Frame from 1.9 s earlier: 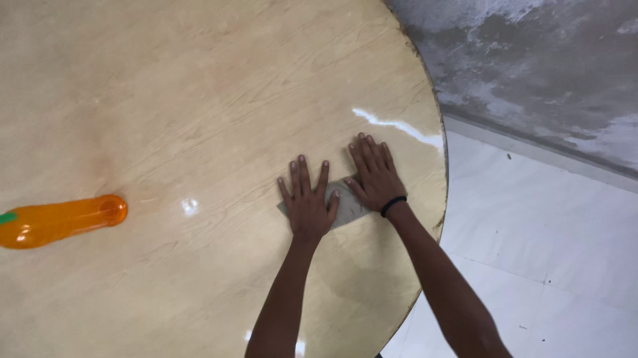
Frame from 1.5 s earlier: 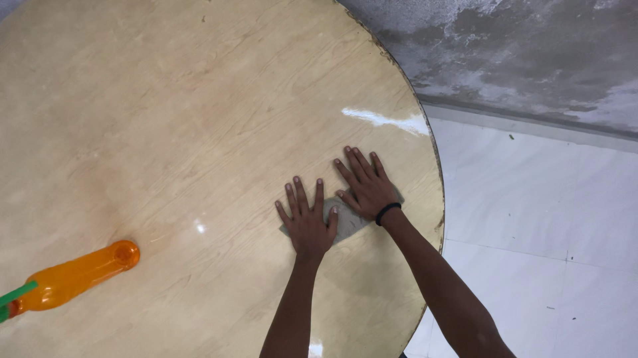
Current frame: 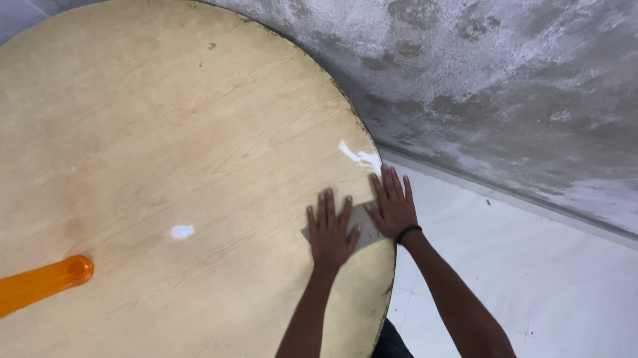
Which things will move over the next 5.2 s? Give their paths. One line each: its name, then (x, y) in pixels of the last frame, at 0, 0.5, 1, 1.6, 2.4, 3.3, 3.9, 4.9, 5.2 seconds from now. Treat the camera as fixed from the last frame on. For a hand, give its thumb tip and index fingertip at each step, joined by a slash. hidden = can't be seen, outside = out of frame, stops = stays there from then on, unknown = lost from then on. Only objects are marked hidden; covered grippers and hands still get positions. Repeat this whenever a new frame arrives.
grey cleaning cloth: (359, 227) (338, 312) (333, 252) (325, 144) (304, 315) outside outside (298, 346) outside
left hand: (358, 225)/(347, 196) (344, 307)/(327, 282) (337, 249)/(323, 220) (330, 141)/(319, 107) (306, 312)/(288, 285) outside outside (291, 344)/(270, 323) outside/(272, 354)
right hand: (365, 203)/(370, 174) (332, 292)/(324, 267) (337, 222)/(343, 191) (335, 114)/(349, 87) (309, 295)/(310, 266) (354, 354)/(350, 341) outside/(252, 353) (387, 356)/(384, 340) (470, 333)/(469, 320)

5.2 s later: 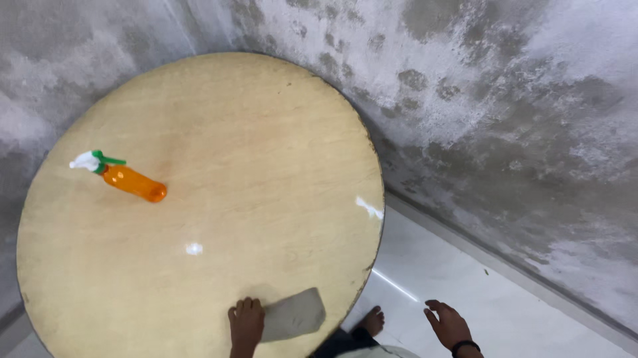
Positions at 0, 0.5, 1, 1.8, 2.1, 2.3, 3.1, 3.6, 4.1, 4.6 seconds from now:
grey cleaning cloth: (282, 317) (275, 307) (364, 201) (329, 93) (324, 93) (315, 78) (282, 61) (244, 73) (216, 35) (244, 45)
left hand: (261, 309)/(257, 300) (272, 295)/(270, 293) (357, 198)/(354, 197) (317, 111)/(317, 109) (323, 95)/(305, 85) (310, 77)/(294, 67) (273, 61)/(254, 56) (237, 79)/(214, 78) (211, 36)/(188, 28) (243, 48)/(222, 44)
right hand: (424, 306)/(426, 301) (366, 260)/(361, 247) (369, 209)/(368, 201) (359, 101)/(355, 96) (331, 99)/(338, 79) (316, 81)/(320, 60) (286, 59)/(290, 40) (248, 71)/(242, 52) (218, 29)/(212, 14) (247, 43)/(237, 24)

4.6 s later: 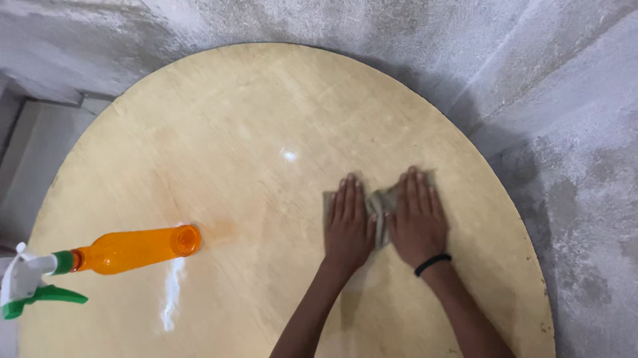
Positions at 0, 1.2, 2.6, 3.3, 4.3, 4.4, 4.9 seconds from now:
grey cleaning cloth: (381, 214) (381, 185) (310, 319) (376, 286) (339, 319) (330, 348) outside
left hand: (375, 215)/(357, 184) (370, 185)/(354, 153) (296, 321)/(270, 301) (365, 291)/(347, 263) (325, 318)/(308, 293) (316, 344)/(298, 318) outside/(362, 327)
right hand: (390, 213)/(407, 176) (390, 178)/(407, 144) (322, 309)/(327, 277) (381, 269)/(406, 240) (354, 314)/(366, 286) (347, 351)/(355, 320) outside/(429, 337)

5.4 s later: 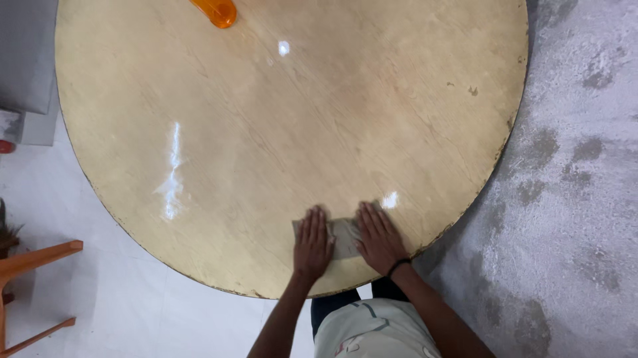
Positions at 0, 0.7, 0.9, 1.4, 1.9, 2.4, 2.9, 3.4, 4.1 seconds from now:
grey cleaning cloth: (344, 238) (294, 169) (293, 251) (365, 249) (320, 208) (387, 266) (334, 159) (387, 264) (314, 259)
left hand: (335, 235)/(322, 210) (280, 178)/(256, 163) (284, 249)/(263, 229) (350, 249)/(332, 221) (312, 205)/(281, 184) (378, 257)/(368, 225) (322, 151)/(303, 125) (378, 260)/(379, 232) (306, 254)/(301, 227)
right hand: (355, 240)/(360, 210) (313, 158)/(317, 128) (302, 254)/(299, 223) (382, 244)/(397, 215) (333, 194)/(346, 165) (400, 270)/(418, 244) (349, 157)/(365, 129) (395, 267)/(424, 248) (322, 265)/(337, 237)

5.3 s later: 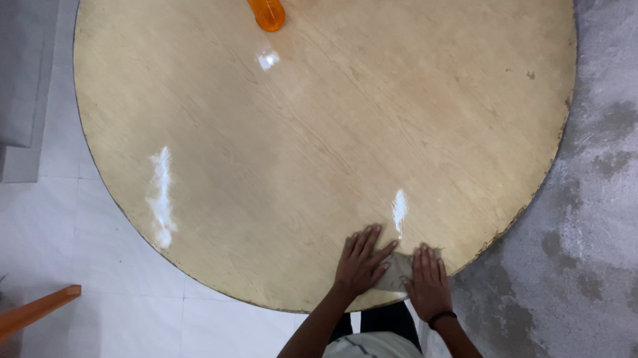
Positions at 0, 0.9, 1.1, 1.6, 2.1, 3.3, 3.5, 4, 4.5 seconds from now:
grey cleaning cloth: (396, 272) (344, 293) (377, 278) (331, 195) (318, 290) (338, 280) (342, 240) (259, 262) (365, 243)
left hand: (388, 266)/(396, 242) (338, 294)/(343, 269) (368, 281)/(377, 259) (320, 191)/(322, 169) (310, 287)/(302, 261) (328, 280)/(323, 254) (330, 232)/(325, 204) (250, 261)/(230, 242) (355, 233)/(355, 204)
right hand: (405, 279)/(420, 250) (347, 298)/(352, 267) (381, 277)/(394, 248) (342, 196)/(361, 172) (328, 291)/(338, 263) (346, 279)/(362, 253) (352, 242)/(376, 222) (274, 264)/(281, 233) (372, 253)/(394, 231)

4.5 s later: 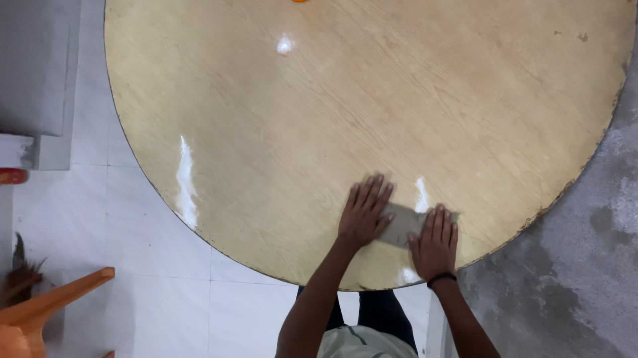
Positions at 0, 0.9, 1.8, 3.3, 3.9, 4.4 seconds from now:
grey cleaning cloth: (402, 226) (365, 276) (275, 260) (343, 225) (216, 180) (315, 243)
left hand: (391, 216)/(388, 185) (354, 271)/(350, 240) (272, 261)/(251, 240) (345, 227)/(323, 183) (217, 179)/(175, 164) (315, 242)/(291, 203)
right hand: (410, 236)/(433, 211) (375, 282)/(390, 251) (278, 264)/(279, 233) (353, 224)/(370, 194) (223, 178)/(230, 143) (325, 247)/(333, 216)

